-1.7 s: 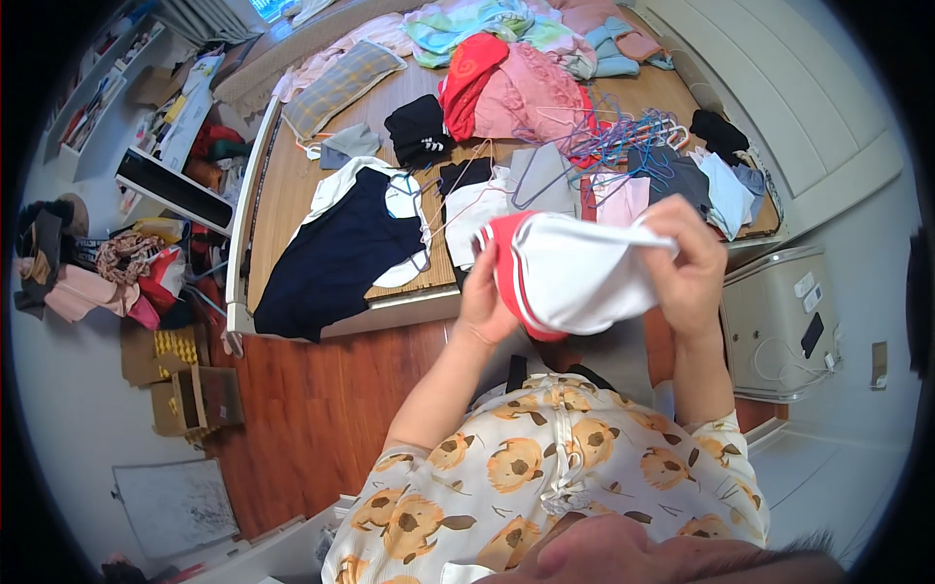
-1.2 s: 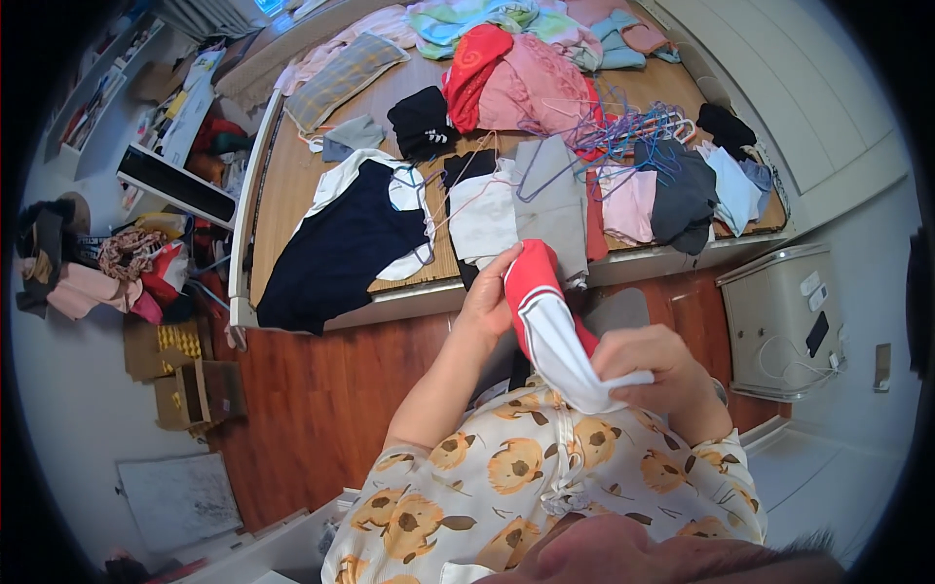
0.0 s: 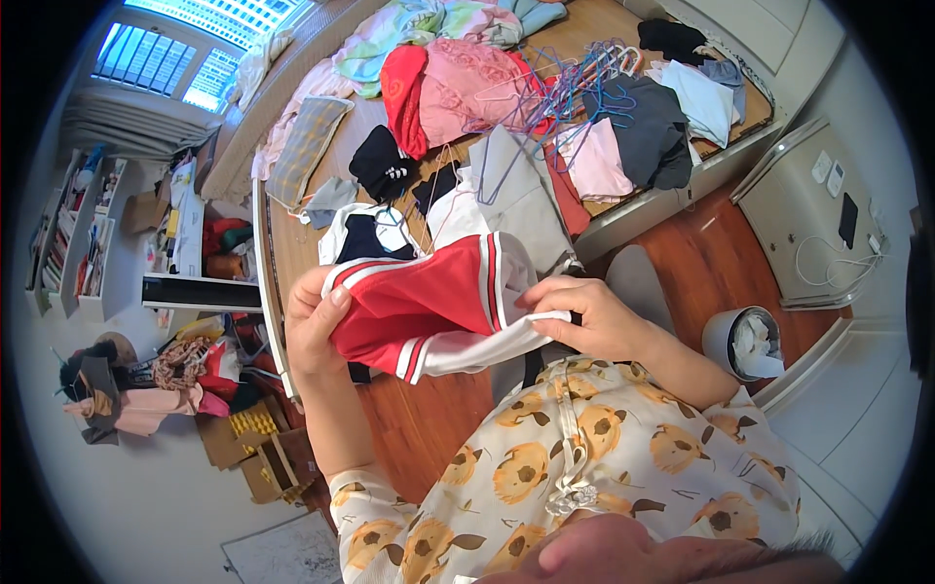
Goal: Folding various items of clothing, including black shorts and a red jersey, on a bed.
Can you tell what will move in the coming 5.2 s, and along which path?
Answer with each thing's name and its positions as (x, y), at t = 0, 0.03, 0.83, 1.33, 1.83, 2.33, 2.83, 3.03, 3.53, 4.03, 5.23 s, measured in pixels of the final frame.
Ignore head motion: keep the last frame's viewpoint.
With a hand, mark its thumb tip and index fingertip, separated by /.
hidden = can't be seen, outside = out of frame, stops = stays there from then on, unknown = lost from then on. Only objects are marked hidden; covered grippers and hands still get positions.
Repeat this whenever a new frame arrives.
red jersey with white sleeves: (438, 307) (438, 307) (469, 357) (475, 333) (487, 306) (460, 297) (449, 315) (442, 327) (444, 342) (464, 304) (444, 313)
left hand: (336, 291)/(353, 274) (336, 297)/(352, 280) (389, 347)/(409, 319) (375, 327)/(392, 304) (375, 302)/(383, 280) (371, 277)/(385, 254) (356, 326)/(365, 297) (333, 343)/(350, 316) (337, 348)/(352, 324) (351, 305)/(358, 282) (346, 293)/(357, 271)
right hand: (542, 319)/(538, 311) (539, 323)/(534, 316) (506, 316)/(483, 305) (620, 300)/(569, 249) (731, 200)/(721, 186) (547, 357)/(530, 337) (560, 321)/(544, 307) (563, 345)/(542, 331) (541, 293)/(525, 289) (591, 248)/(579, 249) (556, 310)/(555, 313)

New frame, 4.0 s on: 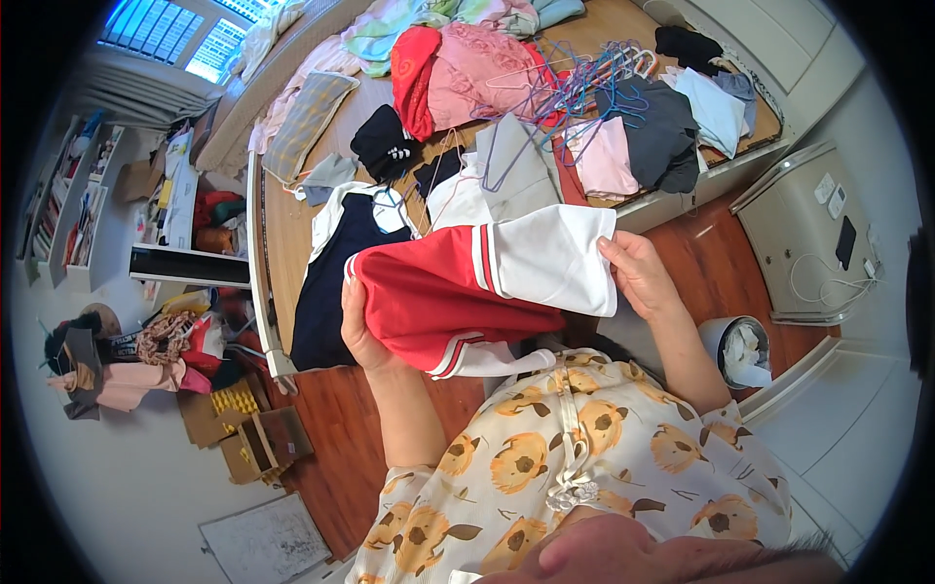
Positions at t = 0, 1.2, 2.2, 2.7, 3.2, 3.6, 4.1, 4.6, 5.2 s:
red jersey with white sleeves: (470, 289) (448, 297) (448, 293) (444, 294) (478, 271) (465, 279) (457, 287) (469, 355) (522, 420)
left hand: (351, 282)/(362, 258) (347, 270)/(361, 247) (353, 263)/(362, 244) (352, 267)/(360, 246) (359, 269)/(370, 249) (322, 302)/(328, 285) (315, 314)/(321, 284) (327, 386)/(346, 372) (538, 453)/(577, 424)
right hand: (601, 242)/(587, 243) (560, 302)/(559, 305) (554, 315)/(562, 304) (544, 313)/(549, 307) (622, 235)/(618, 223) (643, 235)/(637, 225) (642, 245)/(636, 237) (654, 309)/(640, 299) (671, 397)/(662, 384)

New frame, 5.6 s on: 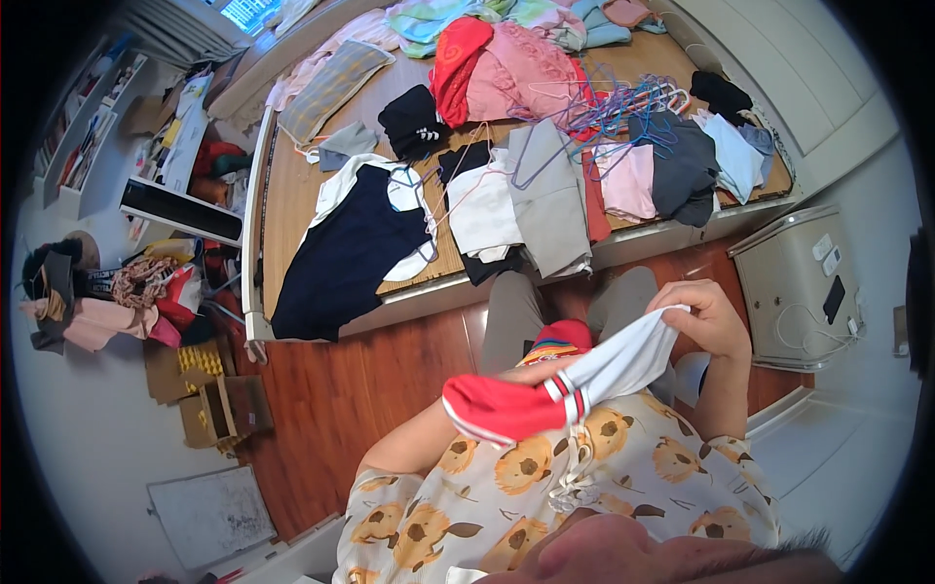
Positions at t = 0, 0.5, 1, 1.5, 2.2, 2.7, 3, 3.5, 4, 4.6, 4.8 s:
red jersey with white sleeves: (548, 391) (547, 414) (546, 419) (544, 422) (547, 419) (547, 422) (547, 419) (550, 413) (550, 413) (540, 413) (541, 412)
left hand: (571, 412)/(594, 360) (557, 436)/(599, 389) (555, 457)/(604, 400) (550, 459)/(598, 402) (564, 435)/(593, 372) (562, 424)/(588, 402) (563, 431)/(589, 403) (563, 432)/(588, 399) (563, 429)/(588, 399) (564, 418)/(584, 393) (564, 417)/(583, 393)
right hand: (667, 318)/(657, 315) (589, 363)/(572, 358) (569, 356)/(568, 345) (547, 353)/(554, 359) (548, 362)/(542, 360) (544, 364)/(541, 364) (548, 356)/(549, 355) (598, 354)/(597, 348) (594, 363)/(592, 358) (602, 406)/(576, 383) (602, 407)/(577, 384)

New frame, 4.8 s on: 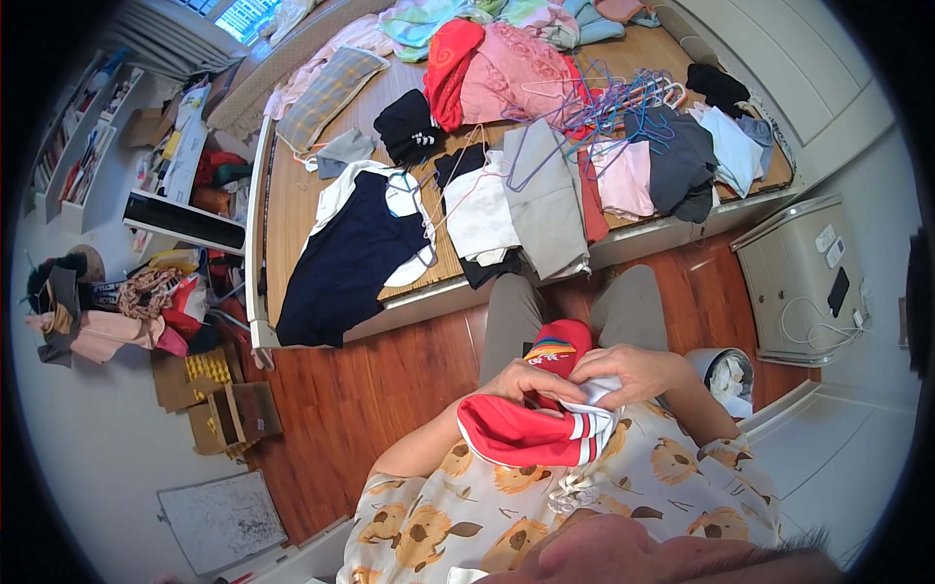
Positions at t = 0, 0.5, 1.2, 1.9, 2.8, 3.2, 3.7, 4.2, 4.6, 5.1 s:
red jersey with white sleeves: (538, 416) (536, 363) (545, 276) (552, 305) (563, 368) (564, 365) (552, 300) (551, 326) (546, 372) (546, 342)
left hand: (560, 421)/(580, 396) (551, 351)/(562, 341) (427, 303)/(502, 249) (473, 313)/(518, 283) (515, 389)/(519, 333) (499, 366)/(540, 365) (518, 304)/(519, 280) (509, 323)/(510, 301) (519, 367)/(524, 349) (471, 322)/(463, 306)
right hand: (600, 411)/(574, 387) (587, 371)/(585, 367) (608, 239)/(584, 233) (603, 267)/(583, 265) (611, 393)/(603, 370) (613, 381)/(592, 359) (584, 284)/(578, 279) (593, 322)/(583, 316) (585, 366)/(568, 328) (581, 343)/(567, 336)

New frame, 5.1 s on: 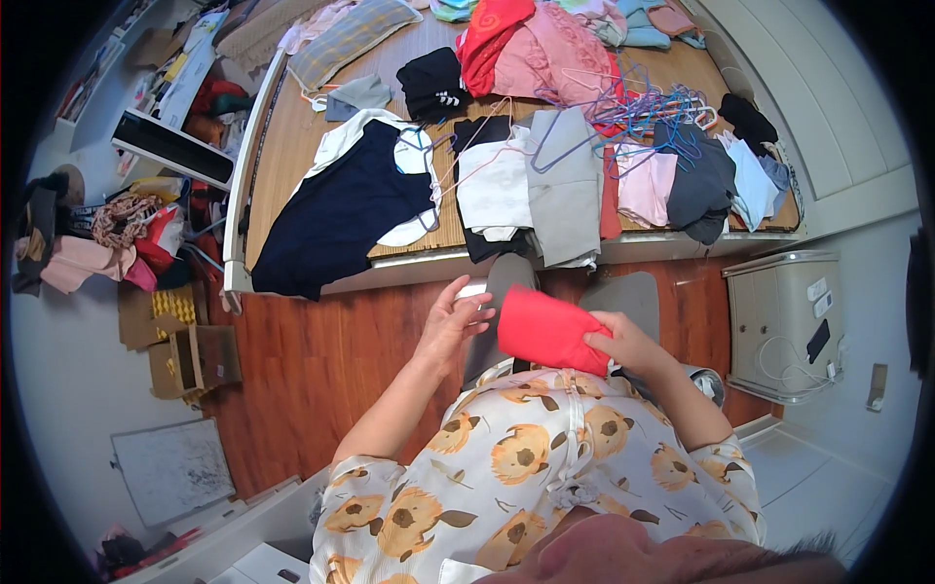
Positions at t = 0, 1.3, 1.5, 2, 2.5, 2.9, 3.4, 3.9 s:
red jersey with white sleeves: (552, 331) (553, 281) (584, 266) (633, 214) (639, 171) stops
navy top on a purple hanger: (339, 209) (339, 209) (339, 209) (339, 209) (339, 209) (344, 206) (339, 205) (301, 228)
left hand: (477, 298)/(467, 279) (545, 279)/(545, 272) (574, 268)/(575, 267) (613, 228)/(610, 222) (494, 228)/(498, 231) (432, 225)/(420, 216) (420, 225)/(416, 226) (351, 219)/(363, 230)
right hand: (587, 339)/(573, 329) (570, 293)/(561, 282) (603, 272)/(594, 260) (656, 221)/(650, 205) (592, 240)/(591, 231) (536, 296)/(529, 291) (528, 324)/(522, 322) (537, 309)/(528, 308)

